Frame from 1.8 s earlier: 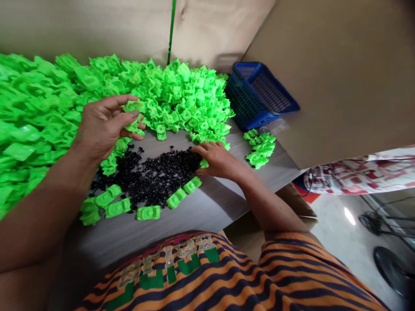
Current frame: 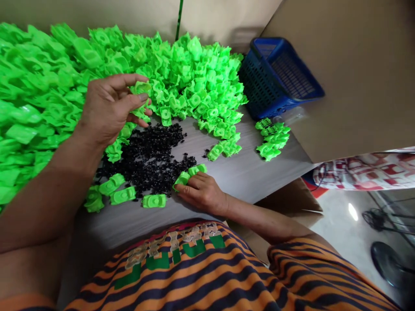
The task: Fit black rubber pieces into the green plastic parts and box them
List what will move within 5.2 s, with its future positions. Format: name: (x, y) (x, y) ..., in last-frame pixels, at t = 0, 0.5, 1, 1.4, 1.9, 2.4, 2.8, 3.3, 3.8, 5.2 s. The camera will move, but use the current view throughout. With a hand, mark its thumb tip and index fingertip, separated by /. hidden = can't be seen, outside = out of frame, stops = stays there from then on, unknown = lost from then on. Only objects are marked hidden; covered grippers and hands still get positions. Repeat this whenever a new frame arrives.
green plastic toy car body: (182, 180) (179, 164) (180, 168) (178, 170) (182, 168) (177, 189) (174, 183) stops
green plastic toy car body: (197, 170) (195, 156) (193, 159) (190, 160) (189, 163) (192, 157) (192, 157) (191, 158) (191, 172) (192, 172)
left hand: (156, 97)/(148, 83) (155, 95)/(147, 80) (157, 98)/(149, 83) (157, 96)/(148, 84) (155, 99)/(147, 84) (160, 98)/(152, 86) (159, 100)/(153, 88) (161, 101)/(153, 89) (162, 103)/(155, 90) (156, 101)/(152, 87)
right hand: (177, 192)/(174, 187) (176, 178)/(172, 168) (184, 170)/(183, 162) (185, 168)/(176, 160) (189, 169)/(184, 161) (183, 188)/(180, 185) (180, 182)/(177, 178) (197, 153)/(192, 155) (204, 169)/(196, 163) (219, 153)/(217, 147)

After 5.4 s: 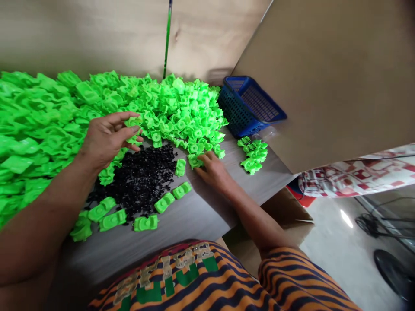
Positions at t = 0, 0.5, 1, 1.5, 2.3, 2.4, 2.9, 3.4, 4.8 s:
green plastic toy car body: (134, 129) (131, 127) (133, 129) (131, 128) (137, 131) (139, 132) (139, 131) (144, 133) (140, 131)
small black wheel axle: hidden hidden hidden hidden (151, 134) (153, 134) (148, 130) (147, 127) (144, 126)
left hand: (144, 131)/(141, 118) (142, 125)/(138, 114) (139, 124)/(137, 115) (129, 121)/(131, 111) (139, 131)/(139, 119) (140, 132)/(141, 119) (141, 131)/(140, 119) (147, 137)/(146, 123) (146, 127)/(143, 119)
right hand: (196, 167)/(195, 162) (173, 150)/(171, 151) (154, 150)/(149, 151) (154, 150)/(150, 152) (151, 134)/(152, 137) (151, 133)/(154, 135) (139, 124)/(152, 131) (145, 124)/(154, 134) (142, 124)/(149, 130)

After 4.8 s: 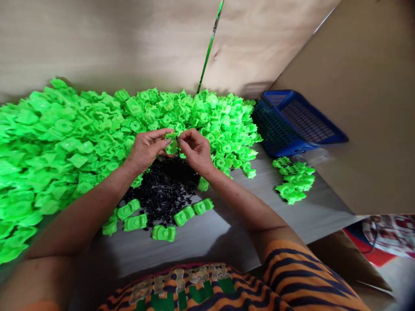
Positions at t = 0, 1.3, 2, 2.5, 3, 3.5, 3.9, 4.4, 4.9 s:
green plastic toy car body: (172, 143) (170, 142) (168, 140) (166, 136) (172, 139) (171, 137) (173, 138) (173, 138) (169, 136)
small black wheel axle: (175, 138) (170, 135) (168, 132) (165, 128) (171, 132) (170, 131) (173, 132) (173, 133) (168, 129)
small black wheel axle: hidden hidden hidden (174, 155) (175, 145) stops
left hand: (178, 141)/(175, 132) (172, 137)/(172, 130) (169, 144)/(169, 125) (169, 142)/(168, 121) (171, 148)/(174, 126) (170, 151)/(174, 124) (174, 152)/(176, 126) (177, 151)/(177, 128) (173, 144)/(171, 121)
right hand: (174, 137)/(179, 142) (175, 136)/(180, 141) (173, 163)/(170, 165) (176, 158)/(177, 158) (176, 144)/(176, 149) (178, 144)/(171, 147) (177, 147)/(174, 153) (178, 149)/(174, 152) (173, 146)/(180, 145)

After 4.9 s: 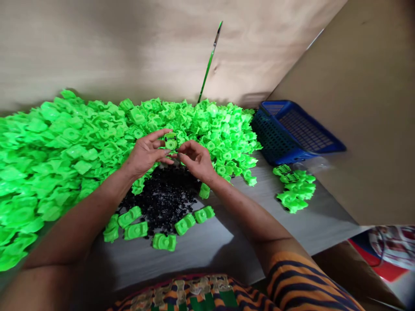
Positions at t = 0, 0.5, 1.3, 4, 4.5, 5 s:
right hand: (175, 154)/(181, 153) (173, 152)/(179, 153) (172, 150)/(180, 154) (194, 150)/(193, 147) (195, 151)/(194, 146) (195, 140)/(196, 137)

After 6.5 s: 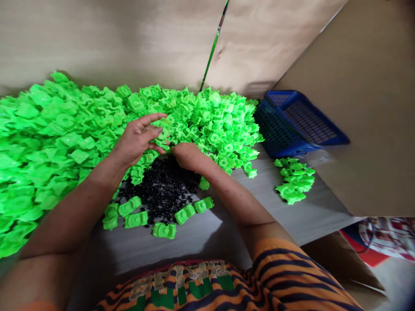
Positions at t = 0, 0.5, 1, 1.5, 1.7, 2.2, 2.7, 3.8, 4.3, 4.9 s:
small black wheel axle: hidden (178, 142) (175, 132) (171, 132) (170, 131) (171, 129) (171, 127) (169, 128) (161, 120) (166, 121)
left hand: (167, 128)/(167, 116) (164, 129)/(164, 116) (172, 142)/(172, 122) (172, 136)/(171, 123) (173, 134)/(170, 124) (173, 126)/(168, 121) (175, 129)/(169, 121) (168, 127)/(166, 120) (162, 137)/(162, 114) (166, 138)/(165, 113)
right hand: (178, 155)/(173, 156) (183, 146)/(178, 150) (178, 132)/(174, 135) (173, 132)/(169, 137) (173, 131)/(169, 137) (167, 130)/(172, 129) (169, 126)/(173, 130) (168, 126)/(175, 131) (178, 156)/(174, 157) (179, 154)/(179, 154)

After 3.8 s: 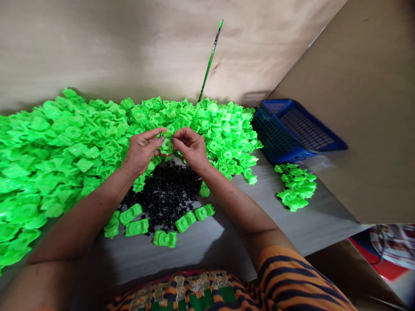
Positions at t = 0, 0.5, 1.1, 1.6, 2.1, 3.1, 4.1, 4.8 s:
green plastic toy car body: (167, 143) (163, 136) (167, 137) (167, 135) (165, 135) (168, 137) (166, 135) (165, 134)
small black wheel axle: (169, 136) (162, 129) (166, 130) (166, 129) (164, 129) (167, 131) (165, 128) (164, 127)
small black wheel axle: hidden hidden (175, 156) (167, 147) (171, 152) (170, 146) stops
left hand: (168, 136)/(166, 129) (163, 145)/(162, 123) (166, 146)/(165, 123) (166, 147)/(167, 123) (164, 143)/(163, 122) (168, 147)/(168, 125) (169, 142)/(166, 121) (168, 141)/(165, 120)
right hand: (168, 135)/(175, 139) (178, 162)/(174, 164) (178, 162)/(179, 161) (168, 147)/(169, 147) (171, 156)/(176, 160) (172, 144)/(169, 149) (170, 145)/(174, 145) (169, 141)/(171, 143)

